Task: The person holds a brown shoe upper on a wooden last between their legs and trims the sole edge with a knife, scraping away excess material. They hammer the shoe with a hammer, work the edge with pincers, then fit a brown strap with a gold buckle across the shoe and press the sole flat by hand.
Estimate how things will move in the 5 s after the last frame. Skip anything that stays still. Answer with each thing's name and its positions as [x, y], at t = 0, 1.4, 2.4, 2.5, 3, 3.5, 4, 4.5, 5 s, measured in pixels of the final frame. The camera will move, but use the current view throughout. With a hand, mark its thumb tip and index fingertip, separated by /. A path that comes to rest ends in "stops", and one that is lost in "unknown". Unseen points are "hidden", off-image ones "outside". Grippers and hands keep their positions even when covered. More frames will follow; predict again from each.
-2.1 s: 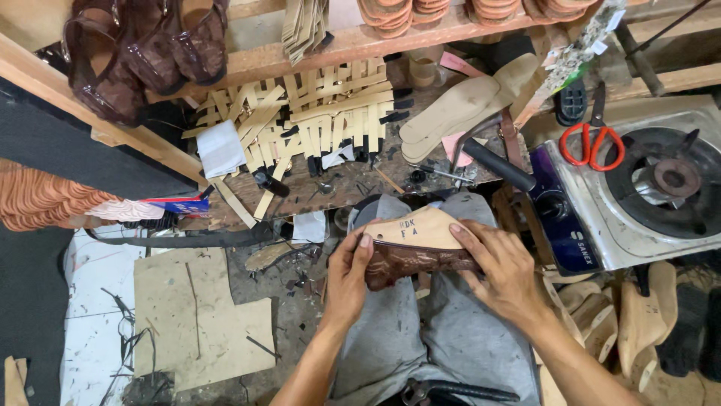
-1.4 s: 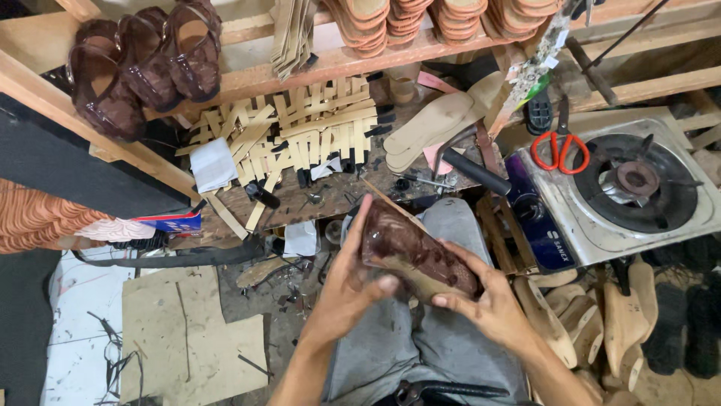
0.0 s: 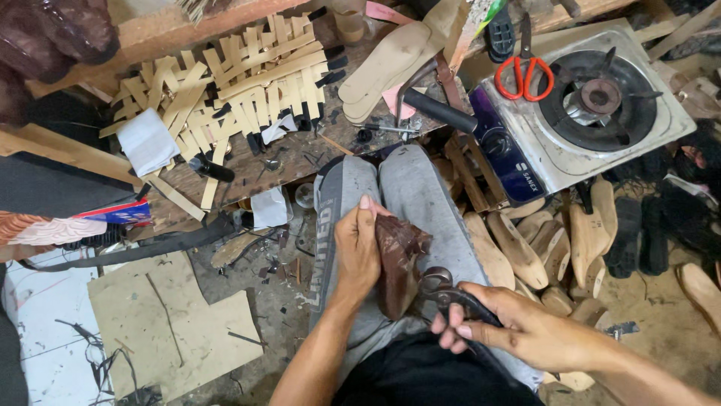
brown shoe upper on a wooden last: [398, 259] [365, 236] [385, 238] [384, 238] [400, 261] [389, 279] [367, 246] [349, 213] [353, 228]
black metal pincers: [462, 307] hidden [431, 334] [431, 334] [431, 334] [431, 334] [431, 334] [430, 338] [375, 273]
black-handled hammer with curved head: [430, 107] [409, 92] [431, 103] stops
left hand: [365, 201]/[389, 220] [381, 240]/[335, 182] [399, 269]/[352, 207] [399, 269]/[350, 205] [347, 300]/[347, 193] [323, 193]/[351, 209] [303, 170]/[325, 193] [278, 164]/[301, 189] [293, 187]/[313, 213]
right hand: [458, 330]/[452, 332] [411, 104]/[412, 98] [416, 283]/[418, 239] [415, 279]/[416, 239] [425, 311]/[420, 266] [411, 306]/[397, 271] [396, 275]/[395, 224] [433, 346]/[443, 335] [388, 301]/[371, 297]

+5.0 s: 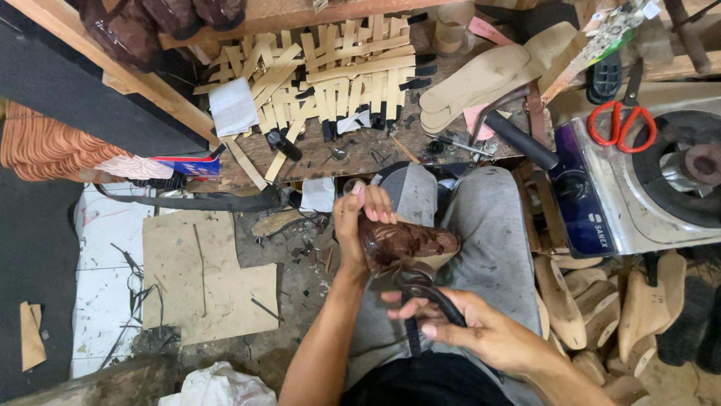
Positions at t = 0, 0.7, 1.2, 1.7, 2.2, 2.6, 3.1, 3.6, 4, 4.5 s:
brown shoe upper on a wooden last: [406, 244] [412, 242] [414, 250] [416, 253] [416, 256] stops
black metal pincers: [426, 298] [431, 277] [421, 283] [420, 287] [417, 292] [412, 298] [414, 299] [402, 300] [409, 301] [405, 308]
left hand: [358, 190]/[370, 219] [380, 223]/[397, 224] [393, 253]/[403, 232] [393, 260]/[406, 235] [390, 267]/[402, 242] [388, 269]/[396, 242] [389, 275]/[393, 247] [380, 276]/[391, 245] [385, 278]/[389, 248] [387, 279]/[387, 249]
right hand: [427, 328]/[409, 318] [423, 304]/[414, 291] [437, 299]/[434, 280] [431, 302]/[430, 287] [424, 309]/[425, 297] [411, 308]/[419, 299] [401, 311]/[413, 303] [389, 311]/[406, 302] [392, 316]/[404, 308] [386, 318]/[395, 315]

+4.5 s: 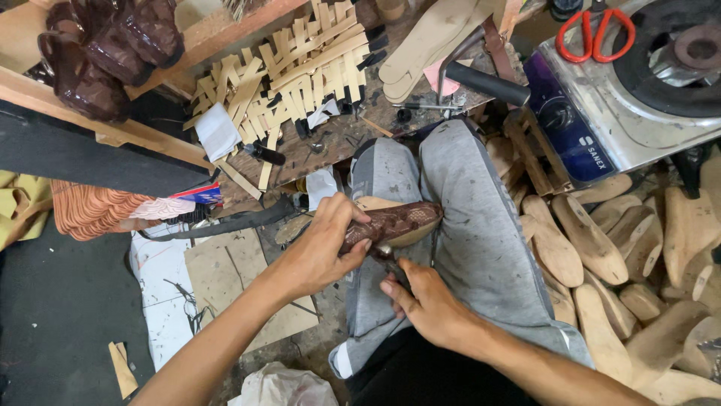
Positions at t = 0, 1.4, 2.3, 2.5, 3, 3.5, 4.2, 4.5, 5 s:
brown shoe upper on a wooden last: [391, 224] [428, 188] [426, 184] [428, 184] [426, 183] [432, 178] [430, 160] stops
black metal pincers: [395, 271] [402, 309] stops
black-handled hammer with curved head: [477, 80] [477, 80] [477, 80] [477, 80] [477, 80] [470, 60] [559, 193] [503, 196] [423, 204]
left hand: [368, 247]/[363, 219] [394, 187]/[405, 175] [389, 199]/[403, 177] [390, 207]/[402, 183] [388, 204]/[400, 176] [409, 220]/[374, 166] [410, 180]/[375, 153] stops
right hand: [385, 285]/[395, 282] [421, 192]/[415, 166] [397, 193]/[394, 176] [398, 194]/[397, 178] [395, 195]/[398, 177] [449, 72]/[453, 63] [487, 185]/[454, 178] [460, 209]/[462, 200] [408, 225]/[413, 201]

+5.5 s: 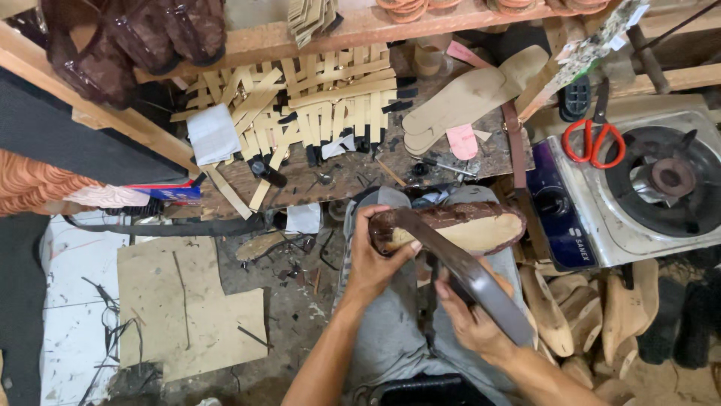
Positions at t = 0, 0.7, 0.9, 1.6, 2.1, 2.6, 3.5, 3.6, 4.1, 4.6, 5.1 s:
brown shoe upper on a wooden last: [446, 229] [446, 229] [444, 228] [430, 236] [417, 276] [429, 259] [449, 273] [457, 292] [455, 256] [455, 269] [453, 267]
black metal pincers: [408, 390] [408, 390] [408, 390] [408, 390] [408, 390] [408, 390] [511, 319] [542, 301] [535, 269] [525, 268] [522, 255]
black-handled hammer with curved head: [464, 282] [492, 284] [456, 265] [523, 132] [492, 139] stops
left hand: [417, 243]/[388, 208] [416, 244]/[386, 210] [414, 243]/[386, 210] [413, 278]/[392, 239] [428, 314]/[397, 256] [434, 271]/[414, 205] [469, 257]/[469, 203] [472, 282]/[470, 223] [473, 260]/[488, 211] [476, 245]/[491, 216] [478, 240]/[488, 206]
right hand: [436, 282]/[444, 269] [461, 282]/[462, 269] [444, 277]/[449, 272] [512, 143]/[529, 126] [498, 198]/[501, 162] [451, 301]/[488, 271] [491, 334]/[495, 316] [507, 306]/[521, 301] [532, 293]/[530, 281] [528, 295]/[526, 283] [531, 280]/[532, 267]

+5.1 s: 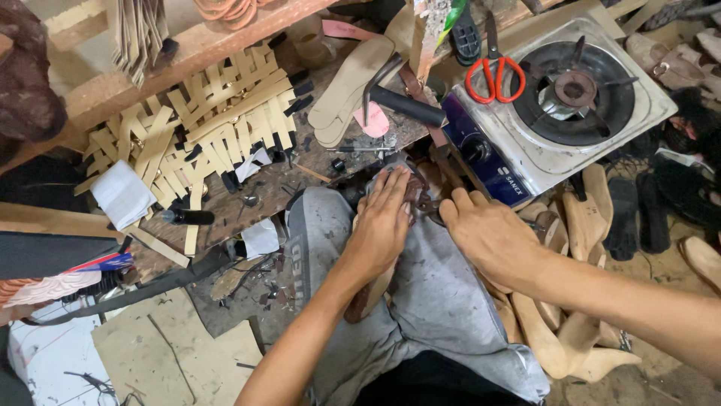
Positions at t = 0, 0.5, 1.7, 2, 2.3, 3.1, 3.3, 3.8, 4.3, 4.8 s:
brown shoe upper on a wooden last: [390, 242] [389, 243] [381, 252] [383, 252] [374, 262] [361, 256] [363, 256] [346, 257] [362, 255] [386, 244]
black metal pincers: [440, 211] [441, 207] [442, 210] [442, 209] [439, 243] [430, 363] stops
black-handled hammer with curved head: [399, 104] [399, 104] [399, 104] [399, 104] [399, 104] [403, 93] [444, 157] [463, 219] [464, 357] [459, 349]
left hand: [404, 208]/[403, 171] [407, 205]/[408, 166] [409, 196]/[417, 174] [411, 190]/[419, 178] [403, 198]/[410, 178] [386, 238]/[374, 182] [390, 238]/[374, 180] [365, 232]/[356, 177] [396, 253]/[368, 199] [410, 261]/[412, 204]
right hand: [465, 230]/[461, 217] [467, 221]/[461, 210] [437, 227]/[446, 212] [440, 225]/[450, 226] [439, 321]/[437, 315] [400, 112]/[408, 97] [429, 187]/[436, 177] [456, 246]/[458, 222] [468, 302]/[476, 298] [439, 242]/[417, 221]

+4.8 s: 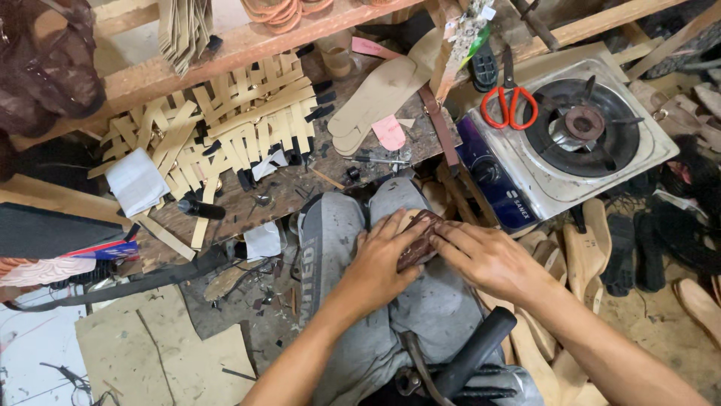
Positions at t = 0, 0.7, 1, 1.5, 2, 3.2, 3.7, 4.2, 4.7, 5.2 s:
brown shoe upper on a wooden last: [397, 254] [384, 238] [378, 238] [377, 229] [390, 232] [409, 228] [411, 226] [410, 233] [408, 245] [399, 257]
black metal pincers: [453, 383] [453, 383] hidden hidden hidden [457, 245] [464, 236] [472, 232] [482, 229] [477, 228]
black-handled hammer with curved head: [464, 363] [465, 357] [477, 324] [403, 109] [417, 119] stops
left hand: [419, 273]/[425, 217] [405, 245]/[402, 195] [400, 243]/[395, 192] [396, 240]/[389, 192] [409, 246]/[417, 196] [418, 229]/[423, 192] [424, 221]/[429, 184] [428, 219]/[433, 181] [433, 218]/[442, 182] [433, 214]/[442, 186]
right hand: [449, 256]/[430, 233] [456, 391]/[452, 372] [500, 340]/[482, 318] [400, 123]/[394, 98] [434, 364]/[436, 359] [469, 265]/[467, 254] [473, 256]/[475, 247] [476, 251]/[479, 239] [467, 248]/[475, 231] [460, 241]/[468, 250]

